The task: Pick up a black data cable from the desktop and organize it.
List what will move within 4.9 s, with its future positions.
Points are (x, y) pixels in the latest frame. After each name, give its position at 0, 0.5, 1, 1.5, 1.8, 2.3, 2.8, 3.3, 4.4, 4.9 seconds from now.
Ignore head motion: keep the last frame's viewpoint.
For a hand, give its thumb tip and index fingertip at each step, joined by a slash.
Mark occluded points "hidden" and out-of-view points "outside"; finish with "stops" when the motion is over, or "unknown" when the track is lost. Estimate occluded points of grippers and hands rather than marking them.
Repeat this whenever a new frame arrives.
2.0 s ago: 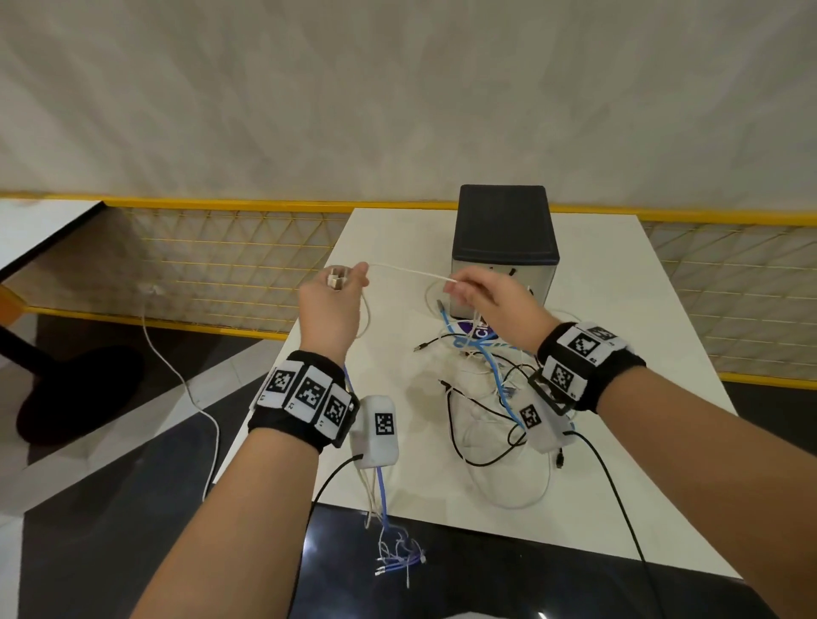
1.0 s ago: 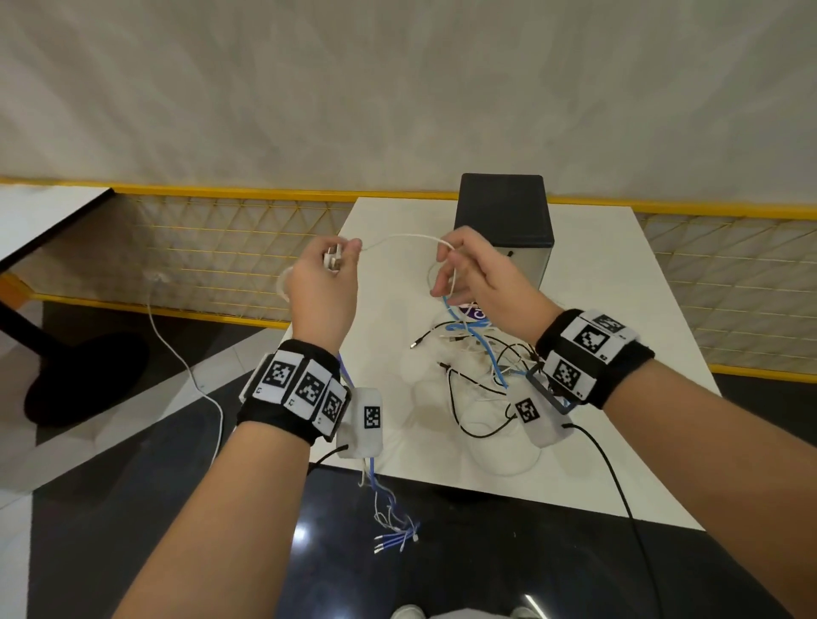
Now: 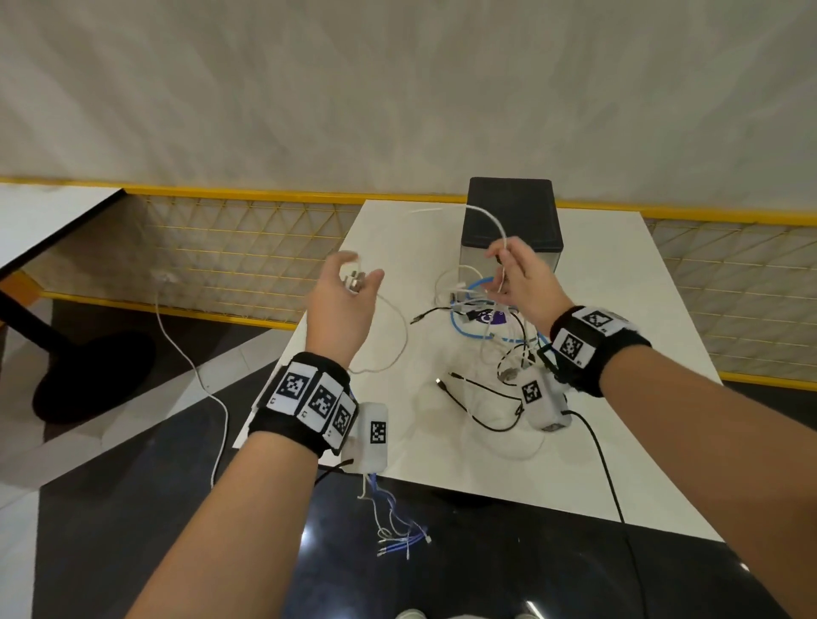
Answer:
bundle of white and blue data cables: (371, 482) (388, 473) (394, 449) (396, 449) (390, 451) (391, 457) (409, 442) (414, 437) stops
white data cable: (460, 206) (460, 267) (467, 276) (449, 255) (455, 221) (494, 201) (434, 251) (427, 251) (405, 247) (404, 245)
black data cable: (434, 309) hidden hidden hidden hidden hidden hidden hidden (448, 346) (448, 349)
light blue network cable: (470, 319) (486, 336) (505, 334) (491, 330) (469, 322) (501, 305) (487, 326) (481, 328) stops
left hand: (381, 268)/(362, 254) (455, 263)/(381, 200) (464, 271)/(445, 279) (411, 216)/(400, 233) (389, 225)/(381, 243) (414, 242)/(403, 247) (472, 244)/(478, 260) (476, 242)/(482, 256) (444, 229)/(455, 239) (442, 224)/(452, 236)
right hand: (501, 250)/(484, 259) (461, 285)/(466, 306) (467, 299)/(471, 307) (509, 317)/(496, 301) (501, 263)/(496, 278) (518, 189)/(500, 199) (478, 296)/(467, 278) (463, 305)/(456, 280) (522, 298)/(507, 284) (508, 309)/(515, 308)

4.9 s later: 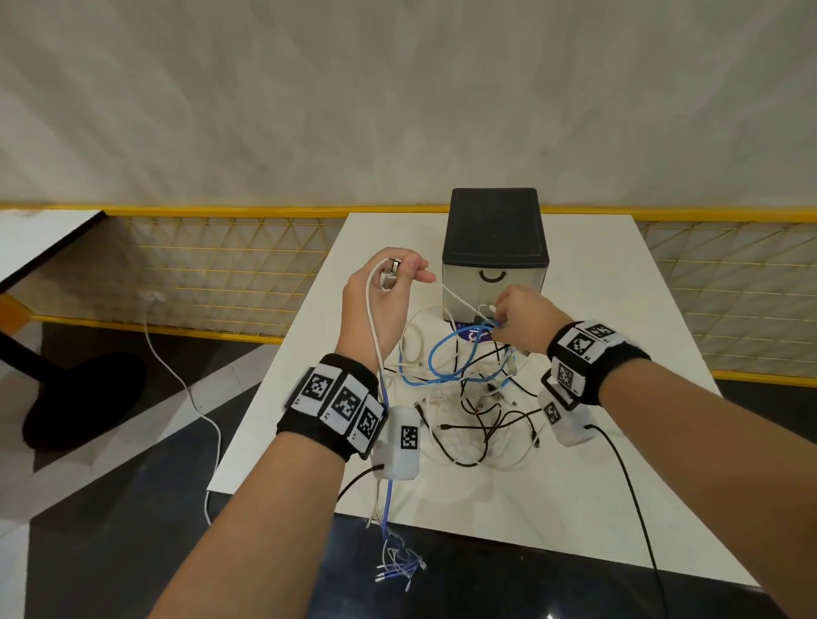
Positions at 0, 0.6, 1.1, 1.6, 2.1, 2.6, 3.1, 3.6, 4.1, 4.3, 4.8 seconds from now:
bundle of white and blue data cables: (387, 495) (383, 491) (383, 487) (358, 474) (337, 500) (327, 501) (350, 447) (329, 440) (322, 440) (331, 436) (347, 429)
white data cable: (374, 273) (353, 276) (369, 274) (377, 292) (348, 424) (433, 445) (416, 570) hidden hidden hidden hidden
black data cable: (427, 381) (427, 385) (405, 389) (371, 395) (371, 395) (371, 395) (371, 395) (371, 395) (371, 395) (364, 381) (376, 372)
left hand: (409, 254)/(421, 265) (376, 254)/(389, 263) (413, 253)/(424, 266) (359, 288)/(341, 246) (356, 298)/(368, 278) (338, 313)/(353, 313) (370, 292)/(391, 308) (337, 296)/(323, 339) (318, 319)/(305, 340) (322, 318)/(321, 322) (334, 314)/(347, 313)
right hand: (491, 333)/(499, 331) (514, 311)/(509, 284) (443, 332)/(440, 285) (440, 334)/(426, 350) (394, 431)/(386, 403) (391, 421)/(383, 436) (347, 472)/(340, 458) (412, 412)/(398, 402) (410, 409)/(392, 396) (414, 409)/(401, 392) (404, 412)/(399, 395)

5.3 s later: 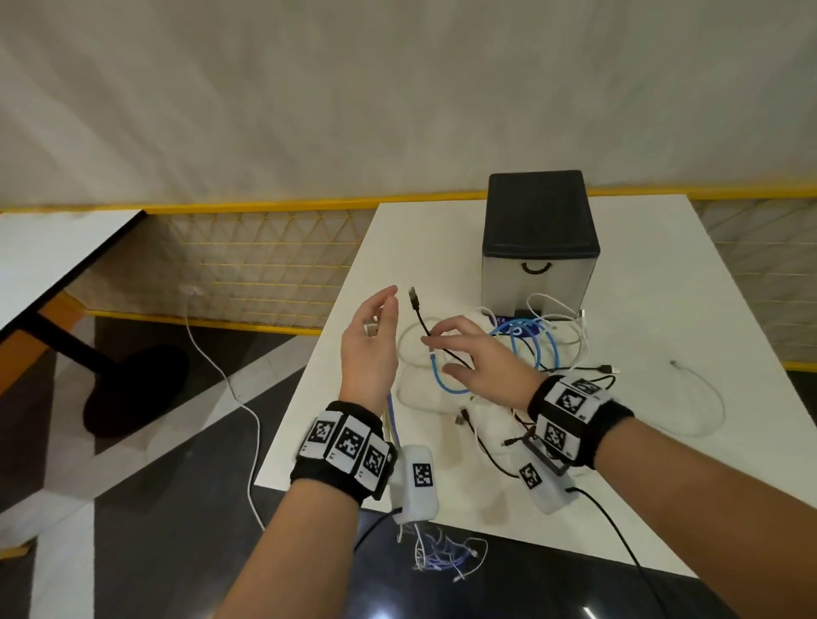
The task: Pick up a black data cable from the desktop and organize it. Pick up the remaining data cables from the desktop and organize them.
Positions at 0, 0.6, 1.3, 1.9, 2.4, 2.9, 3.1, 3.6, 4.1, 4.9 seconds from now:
bundle of white and blue data cables: (393, 431) (413, 384) (423, 380) (415, 469) (425, 484) (427, 491) (429, 497) (410, 507) (405, 549) (371, 581)
black data cable: (428, 332) (474, 314) (505, 320) (477, 224) (508, 271) (518, 277) (531, 270) (509, 420) outside hidden
left hand: (392, 294)/(400, 285) (386, 235)/(403, 253) (476, 246)/(478, 258) (419, 248)/(402, 203) (470, 249)/(455, 265) (499, 265)/(478, 263) (471, 239)/(459, 253) (441, 268)/(436, 280) (476, 397)/(488, 382) (441, 407)/(464, 424)
right hand: (447, 366)/(423, 340) (495, 330)/(499, 345) (487, 231)/(464, 225) (524, 286)/(509, 292) (527, 298)/(530, 312) (505, 267)/(502, 276) (526, 291)/(524, 299) (530, 363)/(500, 332) (548, 604)/(506, 529) (491, 612)/(541, 604)

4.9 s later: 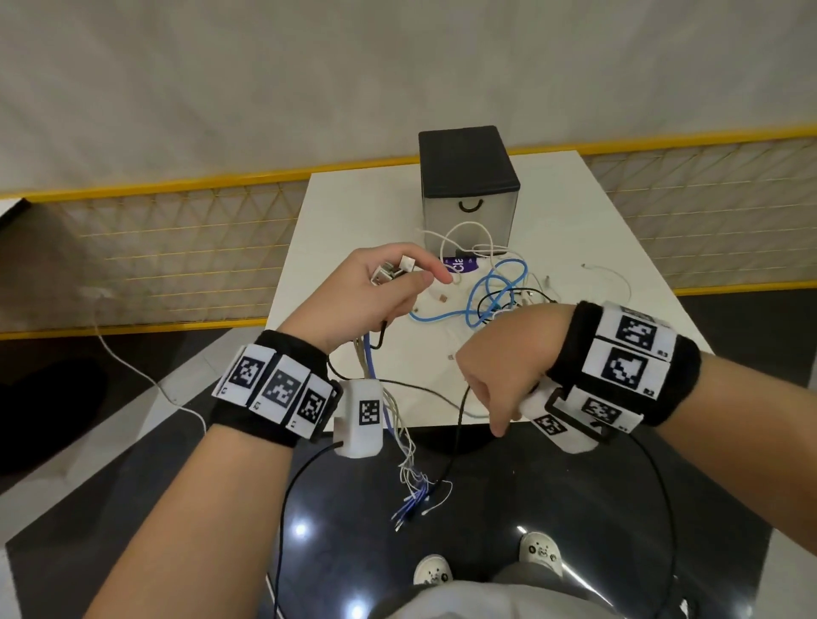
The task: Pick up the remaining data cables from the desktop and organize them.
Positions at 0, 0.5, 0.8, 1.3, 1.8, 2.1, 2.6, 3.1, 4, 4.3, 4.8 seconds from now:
bundle of white and blue data cables: (389, 415) (430, 388) (450, 385) (459, 380) (428, 355) (430, 361) (438, 373) (450, 341) (452, 404) (446, 407) (438, 408)
black data cable: (421, 388) (437, 338) (436, 335) (444, 374) (434, 347) (439, 352) (445, 373) (462, 332) hidden hidden hidden
black data cable: (532, 332) (532, 332) (532, 332) (532, 332) (532, 332) (491, 367) (495, 294) (487, 269) (492, 208) (461, 196) (476, 215)
left hand: (427, 270)/(447, 278) (455, 245)/(471, 228) (442, 248)/(440, 279) (424, 246)/(450, 251) (410, 229)/(404, 267) (431, 243)/(417, 273) (474, 279)/(462, 284) (444, 234)/(455, 237) (449, 219)/(458, 232) (447, 217)/(426, 174) (445, 221)/(441, 237)
right hand: (483, 426)/(519, 406) (410, 357)/(411, 372) (413, 355)/(414, 363) (421, 320)/(432, 344) (473, 342)/(458, 343) (491, 374)/(489, 370) (478, 298)/(476, 300) (482, 306)/(473, 275) (486, 248)/(487, 260) (482, 251)/(476, 264) (478, 259)/(470, 264)

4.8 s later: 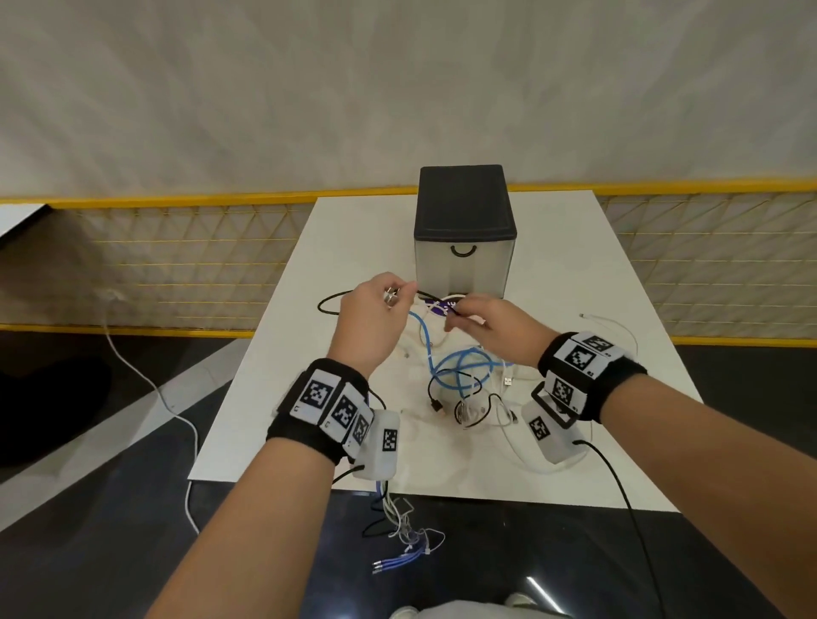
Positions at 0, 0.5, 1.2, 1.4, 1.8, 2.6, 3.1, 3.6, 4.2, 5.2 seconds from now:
bundle of white and blue data cables: (384, 493) (354, 439) (353, 446) (352, 455) (382, 452) (396, 509) (401, 490) (410, 486) (402, 484) (375, 505)
black data cable: (428, 295) (406, 420) (355, 447) (348, 452) hidden hidden hidden hidden hidden hidden
white data cable: (415, 431) (415, 431) (415, 431) (429, 428) (399, 378) (453, 305) (444, 292) (472, 283) (469, 274) (462, 365)
left hand: (414, 281)/(411, 296) (400, 320)/(394, 300) (341, 306)/(354, 301) (344, 323)/(344, 323) (383, 329)/(390, 338) (464, 306)/(452, 301) (397, 267)/(384, 244) (433, 252)/(430, 268) (452, 258)/(445, 278) (448, 352)/(440, 365)
right hand: (453, 320)/(446, 323) (433, 479)/(463, 478) (436, 436)/(421, 406) (452, 432)/(454, 429) (433, 391)/(432, 399) (468, 309)/(467, 315) (489, 327)/(491, 341) (503, 335)/(498, 345) (475, 295)/(471, 306) (482, 448)/(531, 479)

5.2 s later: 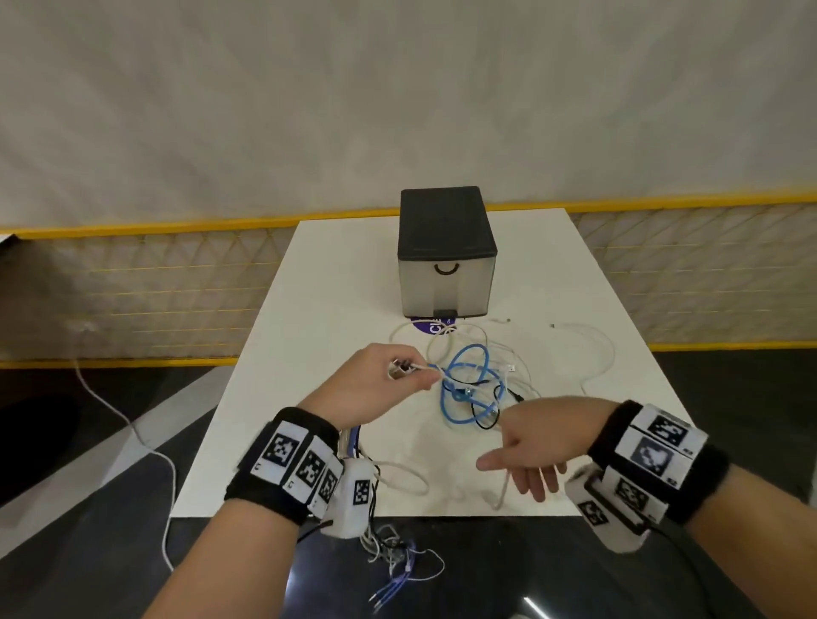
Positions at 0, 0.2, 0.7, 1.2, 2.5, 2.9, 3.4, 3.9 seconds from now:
bundle of white and blue data cables: (373, 530) (377, 549) (417, 473) (415, 460) (428, 513) (431, 513) (427, 412) (420, 394)
white data cable: (457, 380) (510, 489) (413, 459) hidden hidden hidden hidden hidden
white data cable: (513, 364) (513, 364) (513, 364) (513, 364) (521, 274) (498, 284) (474, 325) (486, 345)
left hand: (439, 368)/(432, 382) (464, 411)/(467, 389) (413, 320)/(408, 336) (403, 306)/(401, 348) (464, 332)/(460, 313) (462, 332)/(485, 313) (440, 282)/(441, 283) (391, 254)/(400, 277)
right hand: (476, 464)/(526, 492) (461, 420)/(488, 419) (425, 463)/(426, 468) (448, 463)/(441, 461) (510, 287)/(488, 284) (475, 289)/(468, 316) (442, 309)/(431, 312) (480, 355)/(491, 379)

